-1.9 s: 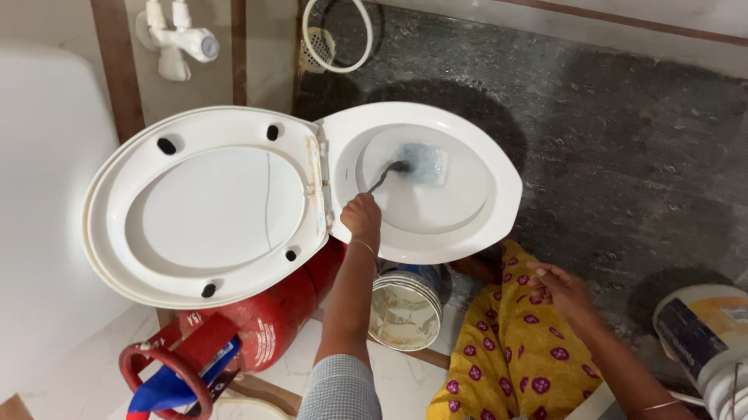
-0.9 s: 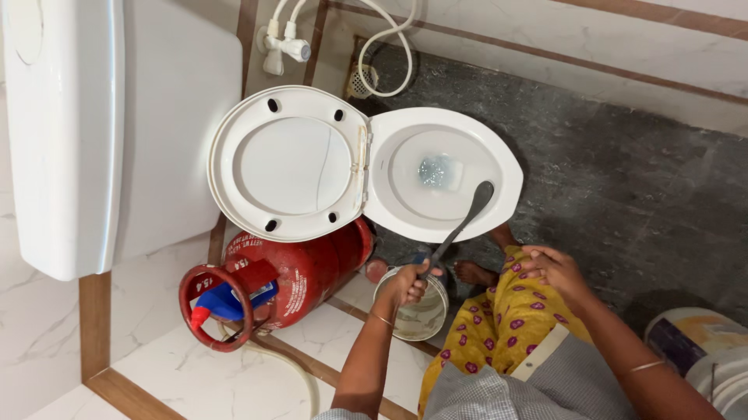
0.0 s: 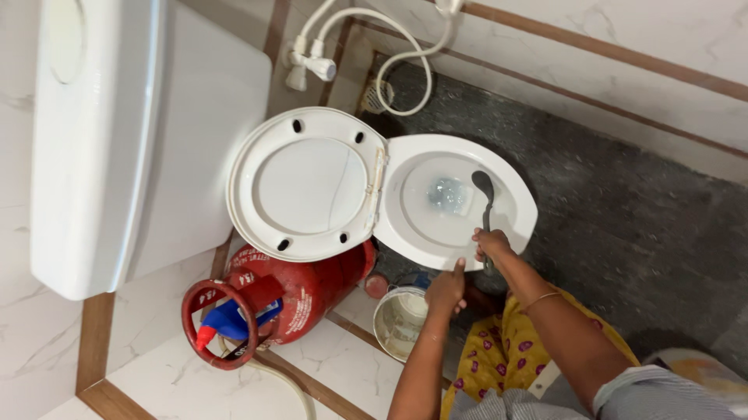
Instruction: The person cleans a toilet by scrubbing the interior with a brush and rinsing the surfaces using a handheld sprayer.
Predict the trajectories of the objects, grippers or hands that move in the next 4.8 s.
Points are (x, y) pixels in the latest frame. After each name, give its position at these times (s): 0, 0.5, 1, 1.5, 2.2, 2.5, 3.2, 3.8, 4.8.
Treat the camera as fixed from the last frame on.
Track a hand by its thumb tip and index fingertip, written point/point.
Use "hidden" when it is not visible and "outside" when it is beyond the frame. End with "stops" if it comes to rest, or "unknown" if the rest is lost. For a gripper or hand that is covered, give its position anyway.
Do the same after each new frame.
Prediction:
dark grey toilet brush: (486, 224) (450, 220) (501, 181) (413, 217) (398, 247) (381, 249) (335, 315) (329, 312) (314, 297)
white handheld sprayer: (449, 6) (449, 6) (449, 6) (449, 6) (411, 3) (318, 66) (135, 114) (48, 76) outside
left hand: (460, 259)/(464, 291) (434, 293)/(443, 306) (434, 236)/(448, 243) (412, 213)/(432, 216) (408, 253)/(424, 261) (391, 260)/(407, 267) (340, 318)/(361, 320) (332, 314)/(355, 314) (316, 298)/(343, 292)
right hand: (475, 227)/(472, 240) (463, 228)/(468, 227) (511, 187)/(511, 179) (431, 163)/(441, 153) (405, 17)/outside (306, 84)/(329, 38) (94, 80)/(138, 57) outside outside

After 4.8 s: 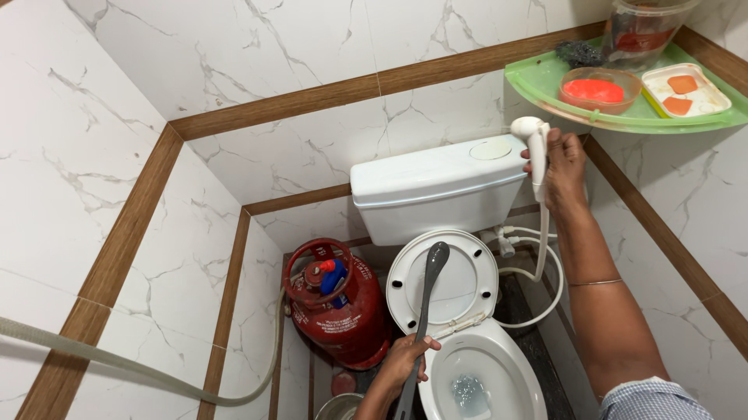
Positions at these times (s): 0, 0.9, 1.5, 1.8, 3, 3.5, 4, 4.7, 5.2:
dark grey toilet brush: (421, 330) (410, 315) (407, 321) (405, 326) (369, 337) (359, 340) stops
white handheld sprayer: (536, 152) (519, 184) (512, 199) (528, 193) (406, 211) (381, 206) (374, 208) (379, 212) (404, 214)
left hand: (428, 333)/(437, 350) (418, 309)/(432, 323) (412, 308)/(427, 327) (409, 316)/(425, 335) (372, 327)/(389, 346) (361, 330)/(380, 348) (361, 331)/(380, 349) stops
right hand: (559, 128)/(548, 141) (534, 163)/(524, 172) (528, 183)/(523, 195) (544, 180)/(538, 191) (407, 201)/(414, 212) (378, 200)/(388, 208) (370, 203)/(380, 211) (378, 206)/(389, 216) (405, 208)/(416, 218)

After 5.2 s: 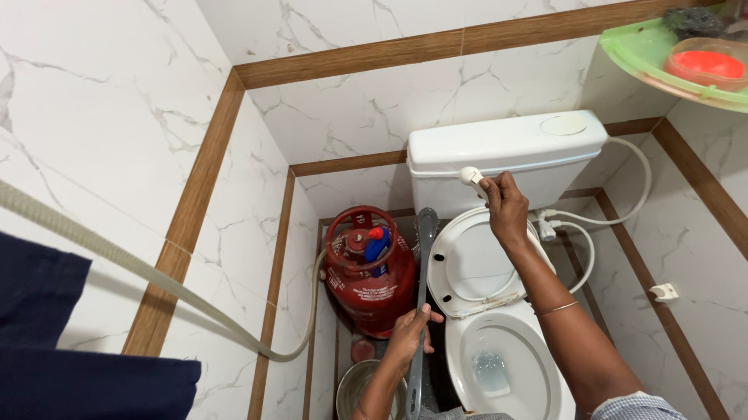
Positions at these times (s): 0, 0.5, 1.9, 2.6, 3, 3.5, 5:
dark grey toilet brush: (420, 310) (424, 310) (456, 302) (488, 300) (500, 299) (501, 301) (497, 307)
white handheld sprayer: (478, 186) (534, 183) (558, 188) (600, 184) (617, 182) (624, 169) (637, 145)
left hand: (426, 302)/(439, 322) (432, 302)/(442, 322) (463, 296)/(472, 320) (496, 297)/(501, 322) (509, 298)/(511, 324) (510, 301)/(513, 326) (505, 304)/(510, 330)
right hand: (483, 179)/(490, 191) (541, 177)/(544, 191) (558, 193)/(560, 200) (605, 187)/(604, 195) (621, 186)/(617, 194) (630, 171)/(626, 182) (659, 132)/(643, 146)

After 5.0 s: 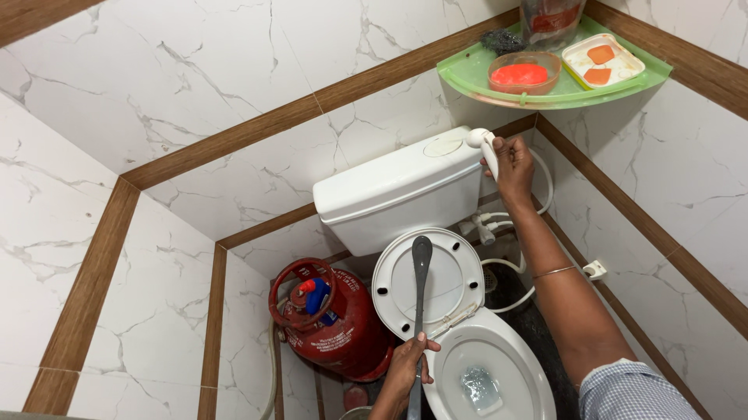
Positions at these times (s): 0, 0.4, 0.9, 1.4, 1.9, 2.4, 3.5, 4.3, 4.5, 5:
white handheld sprayer: (489, 153) (494, 149) (522, 166) (536, 167) (566, 163) (580, 161) (600, 188) (623, 189) (601, 184) (544, 176)
right hand: (498, 138)/(498, 152) (498, 139)/(501, 153) (529, 154)/(529, 167) (545, 156)/(544, 168) (587, 146)/(580, 159) (598, 149)/(590, 162) (621, 175)/(614, 188) (665, 194)/(642, 183) (641, 186)/(618, 176) (573, 166)/(558, 168)

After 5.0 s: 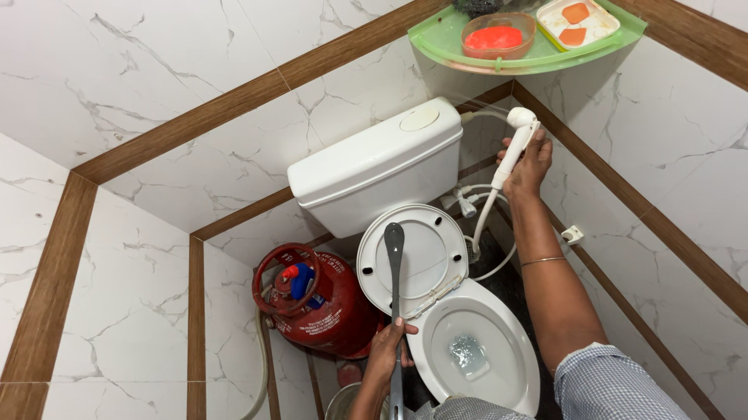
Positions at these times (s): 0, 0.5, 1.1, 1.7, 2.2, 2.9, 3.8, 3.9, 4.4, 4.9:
dark grey toilet brush: (396, 320) (401, 319) (407, 320) (413, 324) (415, 323) (417, 327) (410, 327) (410, 327) (414, 331) (409, 350)
white handheld sprayer: (517, 144) (578, 138) (562, 147) (578, 166) (585, 191) (558, 225) (526, 212) (533, 210) (518, 223) (494, 243)
left hand: (398, 315)/(416, 333) (404, 314)/(420, 335) (411, 315)/(426, 336) (420, 321)/(432, 341) (420, 321)/(433, 340) (423, 323)/(436, 341) (414, 324)/(430, 340) (414, 324)/(430, 340) (415, 316)/(434, 333) (409, 334)/(429, 350)
right hand: (544, 131)/(530, 135) (605, 131)/(591, 139) (582, 140)/(575, 151) (599, 159)/(592, 171) (601, 184)/(595, 198) (577, 210)/(569, 223) (539, 203)/(541, 216) (540, 201)/(542, 216) (528, 209)/(529, 221) (501, 227)/(500, 237)

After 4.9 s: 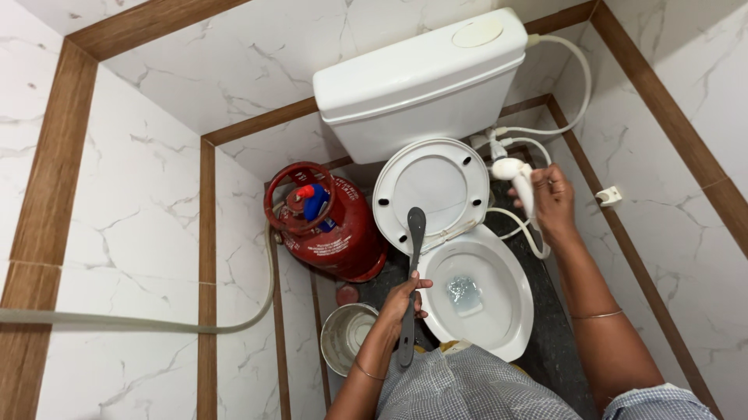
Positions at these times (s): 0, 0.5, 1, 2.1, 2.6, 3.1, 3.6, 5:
dark grey toilet brush: (411, 283) (390, 312) (376, 361) (394, 376) (410, 352) (423, 321) (430, 220) (473, 377)
white handheld sprayer: (522, 187) (514, 186) (525, 231) (467, 262) (479, 236) (516, 204) (543, 225) (567, 291)
white toilet seat: (431, 195) (431, 195) (431, 195) (431, 195) (431, 195) (431, 195) (426, 190) (483, 297)
left hand: (414, 269)/(431, 286) (393, 298)/(410, 311) (377, 351)/(395, 362) (396, 365)/(414, 374) (409, 341)/(427, 350) (431, 313)/(443, 321) (427, 208)/(446, 216) (480, 373)/(487, 390)
right hand: (534, 170)/(530, 181) (525, 178)/(527, 189) (537, 223)/(539, 233) (476, 254)/(483, 262) (482, 222)/(490, 232) (523, 196)/(533, 204) (550, 217)/(555, 228) (569, 279)/(574, 289)

